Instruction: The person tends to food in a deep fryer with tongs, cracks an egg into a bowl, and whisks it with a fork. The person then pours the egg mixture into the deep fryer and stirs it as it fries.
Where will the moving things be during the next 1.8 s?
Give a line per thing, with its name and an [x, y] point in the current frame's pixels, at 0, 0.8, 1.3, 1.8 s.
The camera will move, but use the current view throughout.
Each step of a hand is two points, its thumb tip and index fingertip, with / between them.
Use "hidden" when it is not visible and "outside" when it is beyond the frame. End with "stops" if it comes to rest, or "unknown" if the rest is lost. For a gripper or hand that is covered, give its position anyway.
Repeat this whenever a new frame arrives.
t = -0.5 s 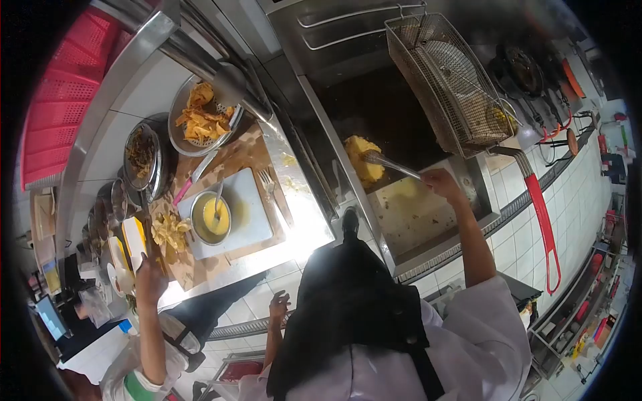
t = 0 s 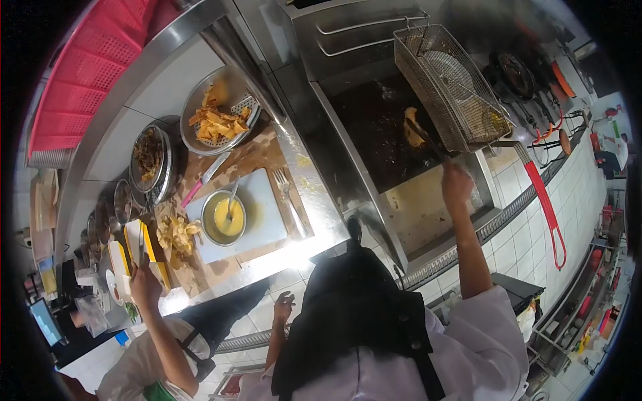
metal tongs: [431, 143] [444, 180] [436, 167] [248, 260]
golden battered fried food piece: [412, 126] [375, 158] stops
left hand: [292, 295]/[289, 292] [271, 302]/[274, 305] [268, 302]/[271, 300] [207, 256]/[209, 246]
right hand: [447, 168]/[450, 162] [455, 200]/[467, 186] [474, 181]/[480, 165] [249, 365]/[213, 363]

